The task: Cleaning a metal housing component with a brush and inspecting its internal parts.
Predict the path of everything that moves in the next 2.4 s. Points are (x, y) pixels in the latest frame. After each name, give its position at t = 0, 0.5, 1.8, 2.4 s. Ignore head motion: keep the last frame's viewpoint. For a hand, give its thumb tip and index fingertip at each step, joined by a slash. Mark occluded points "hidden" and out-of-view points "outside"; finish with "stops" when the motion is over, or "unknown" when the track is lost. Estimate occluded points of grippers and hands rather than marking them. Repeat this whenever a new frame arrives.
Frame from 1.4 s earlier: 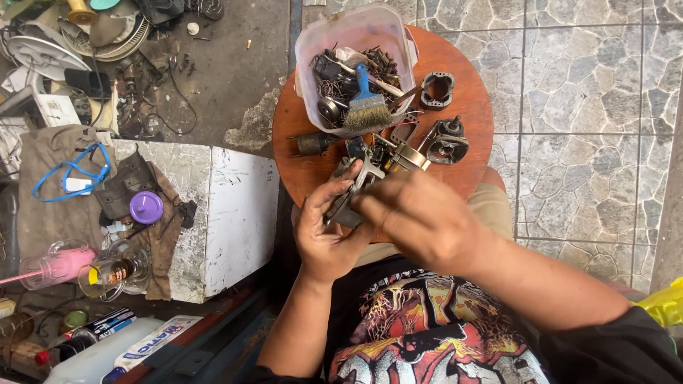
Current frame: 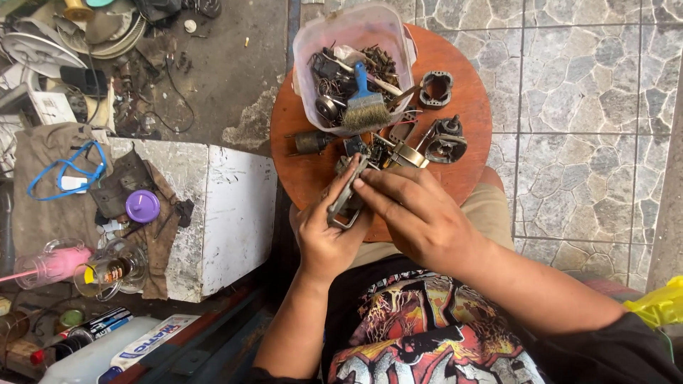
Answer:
left hand: (370, 197)/(354, 166) (364, 196)/(348, 163) (367, 204)/(350, 172) (376, 211)/(355, 179)
right hand: (379, 198)/(356, 187) (375, 202)/(353, 193) (369, 204)/(351, 197) (381, 223)/(362, 198)

